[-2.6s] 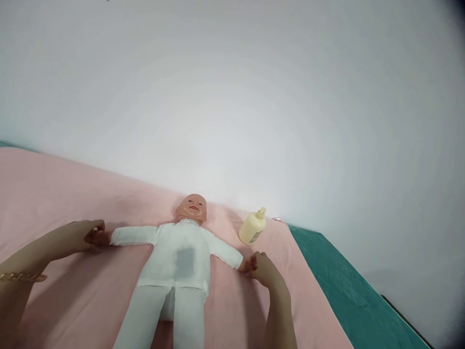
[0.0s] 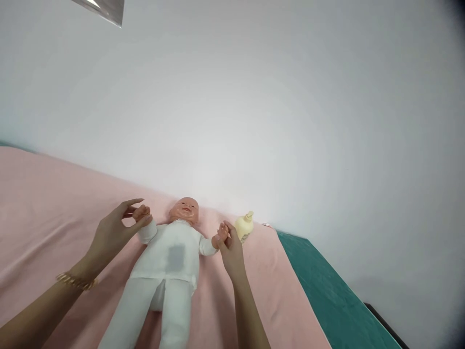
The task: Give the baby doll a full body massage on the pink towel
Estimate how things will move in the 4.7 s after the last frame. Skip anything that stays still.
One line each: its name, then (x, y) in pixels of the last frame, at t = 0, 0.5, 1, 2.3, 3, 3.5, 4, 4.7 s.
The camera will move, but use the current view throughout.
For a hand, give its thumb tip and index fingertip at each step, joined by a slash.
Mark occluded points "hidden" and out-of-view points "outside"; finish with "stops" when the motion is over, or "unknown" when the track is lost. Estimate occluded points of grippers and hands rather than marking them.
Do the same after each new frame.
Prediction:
baby doll in white: (169, 264) (165, 272) (163, 271) (171, 261) (164, 273) (167, 267) (165, 270) (170, 259)
right hand: (217, 236)/(223, 222) (201, 306)/(212, 273) (221, 266)/(225, 251) (211, 213)/(213, 211) (212, 255)/(219, 240) (198, 297)/(212, 273) (220, 251)/(224, 245) (209, 216)/(205, 225)

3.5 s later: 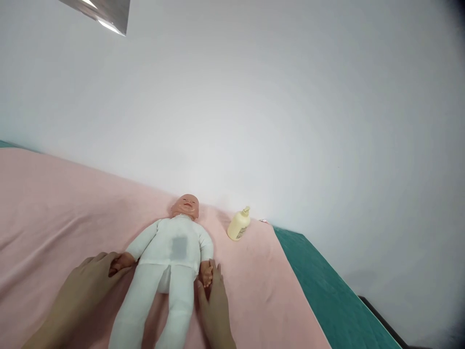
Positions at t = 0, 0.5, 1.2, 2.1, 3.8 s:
baby doll in white: (171, 257) (170, 258) (173, 251) (171, 260) (176, 244)
right hand: (200, 282)/(212, 262) (219, 241)/(223, 237) (209, 212)/(205, 220) (218, 257)/(224, 247) (219, 212)/(217, 210)

